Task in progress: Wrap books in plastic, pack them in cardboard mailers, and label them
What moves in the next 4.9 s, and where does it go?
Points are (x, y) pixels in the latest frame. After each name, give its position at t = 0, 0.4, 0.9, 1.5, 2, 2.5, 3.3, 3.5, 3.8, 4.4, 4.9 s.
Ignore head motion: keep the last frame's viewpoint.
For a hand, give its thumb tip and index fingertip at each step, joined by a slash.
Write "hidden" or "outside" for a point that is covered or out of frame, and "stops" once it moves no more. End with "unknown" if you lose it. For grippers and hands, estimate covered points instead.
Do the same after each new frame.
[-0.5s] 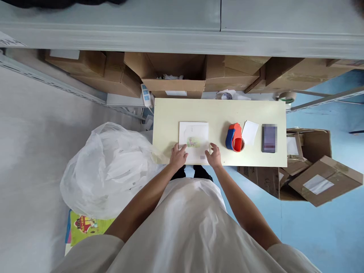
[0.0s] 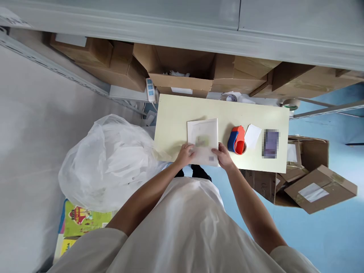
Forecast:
white and green picture book: (203, 142) (188, 133) (183, 137) (180, 124) (177, 113) (176, 111) (176, 104) stops
translucent plastic wrap sheet: (203, 140) (184, 132) (178, 133) (173, 118) (171, 106) (166, 107) (153, 134) stops
left hand: (194, 153)/(194, 146) (187, 141)/(185, 138) (172, 137)/(166, 131) (168, 128)/(161, 118) (165, 119)/(160, 109) (169, 131)/(166, 118) outside outside outside outside outside
right hand: (212, 150)/(212, 146) (182, 154)/(183, 147) (191, 154)/(197, 145) (185, 144)/(189, 133) (182, 133)/(187, 122) (195, 150)/(201, 139) (156, 190)/(154, 179) (135, 261)/(132, 252) outside outside outside

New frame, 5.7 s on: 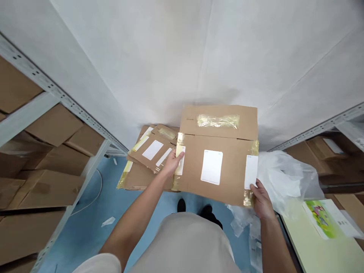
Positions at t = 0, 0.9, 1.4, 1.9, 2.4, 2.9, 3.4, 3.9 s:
cardboard box with white labels: (217, 155) outside outside outside outside outside outside outside
left hand: (187, 152)/(186, 150) outside outside outside outside outside outside outside
right hand: (250, 186)/(247, 177) outside outside outside outside outside unknown

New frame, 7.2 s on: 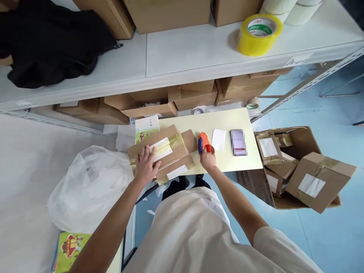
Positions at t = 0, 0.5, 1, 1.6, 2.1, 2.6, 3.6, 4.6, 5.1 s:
cardboard box with white labels: (162, 155) (161, 157) (148, 168) (148, 168) (148, 168) (145, 166) (157, 149) (159, 150) (155, 153)
orange and blue tape dispenser: (204, 144) (129, 148) (75, 173) (76, 185) (86, 182) (97, 176) (187, 125) (182, 130) (206, 134)
left hand: (159, 160)/(154, 148) (162, 165)/(159, 151) (125, 152)/(136, 148) (122, 165)/(127, 168) (132, 167)/(136, 167) (127, 164)/(126, 156) (168, 166)/(151, 144) (190, 151)/(183, 134) (176, 158)/(170, 139)
right hand: (201, 154)/(203, 149) (194, 127)/(202, 137) (152, 134)/(168, 138) (148, 146)/(164, 147) (147, 149)/(162, 149) (148, 151)/(163, 149) (199, 121)/(210, 121) (188, 131)/(194, 131) (213, 142)/(216, 140)

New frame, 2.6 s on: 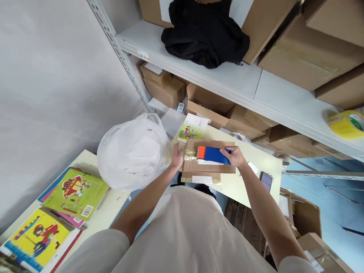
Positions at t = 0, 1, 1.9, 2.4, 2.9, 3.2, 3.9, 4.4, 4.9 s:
cardboard box with white labels: (207, 162) (223, 154) (219, 155) (224, 157) (220, 158) (218, 159) (224, 161) (218, 158) (224, 168)
orange and blue tape dispenser: (213, 155) (255, 154) (253, 155) (259, 166) (245, 174) (249, 179) (249, 179) (249, 179) hidden
left hand: (184, 149)/(179, 140) (213, 172)/(209, 145) (237, 170)/(237, 153) (228, 170)/(230, 151) unknown
right hand: (219, 151)/(229, 158) (258, 152)/(265, 157) (248, 155)/(250, 157) (258, 174)/(257, 173) (234, 177)/(244, 165) (230, 168)/(237, 152) unknown

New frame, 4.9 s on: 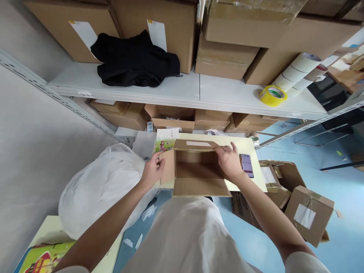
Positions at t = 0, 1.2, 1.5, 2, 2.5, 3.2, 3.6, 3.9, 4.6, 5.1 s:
white and green picture book: (166, 142) (166, 142) (166, 142) (166, 142) (166, 142) (166, 142) (167, 140) (156, 135) (186, 147) (214, 151)
translucent plastic wrap sheet: (144, 143) (144, 143) (144, 143) (144, 143) (146, 142) (168, 139) (168, 137) (157, 133) (191, 141) (215, 145)
cardboard box with white labels: (196, 168) (202, 157) (202, 162) (201, 159) (201, 160) (202, 158) (204, 159) (204, 161) (207, 166) (203, 161)
left hand: (164, 160)/(163, 153) (186, 171)/(176, 149) (180, 172)/(172, 154) (164, 154)/(156, 152) (155, 142)/(155, 143) (167, 151)/(156, 148) (162, 149)/(160, 147) (150, 146)/(147, 141) (164, 150)/(164, 142) (189, 150)/(196, 150)
right hand: (218, 153)/(212, 150) (214, 176)/(230, 157) (191, 181)/(186, 161) (178, 177)/(172, 160) (178, 177)/(171, 160) (177, 176)/(171, 160) (178, 175)/(172, 160) (178, 177)/(172, 160) (216, 177)/(232, 162) (214, 175)/(234, 161)

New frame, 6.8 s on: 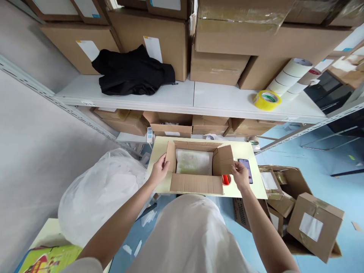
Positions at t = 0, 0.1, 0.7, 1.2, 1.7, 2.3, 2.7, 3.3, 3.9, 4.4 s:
cardboard box with white labels: (195, 166) (195, 167) (196, 168) (196, 162) (196, 155) (198, 156) (197, 156) (196, 157) stops
orange and blue tape dispenser: (226, 179) (226, 179) (226, 179) (226, 179) (226, 179) (226, 179) (223, 171) (237, 152) (208, 149) (205, 151)
left hand: (170, 162)/(168, 154) (173, 164)/(171, 154) (170, 190)/(179, 165) (174, 177)/(178, 168) (174, 162)/(172, 151) (187, 164)/(184, 149) (193, 172)/(188, 151) unknown
right hand: (230, 164)/(230, 162) (226, 165)/(226, 163) (218, 174)/(213, 167) (221, 178)/(214, 165) (212, 160)/(222, 135) (214, 156)/(211, 153) (221, 172)/(223, 174) (250, 153)/(250, 162) (214, 141)/(218, 149) (211, 145)/(219, 151)

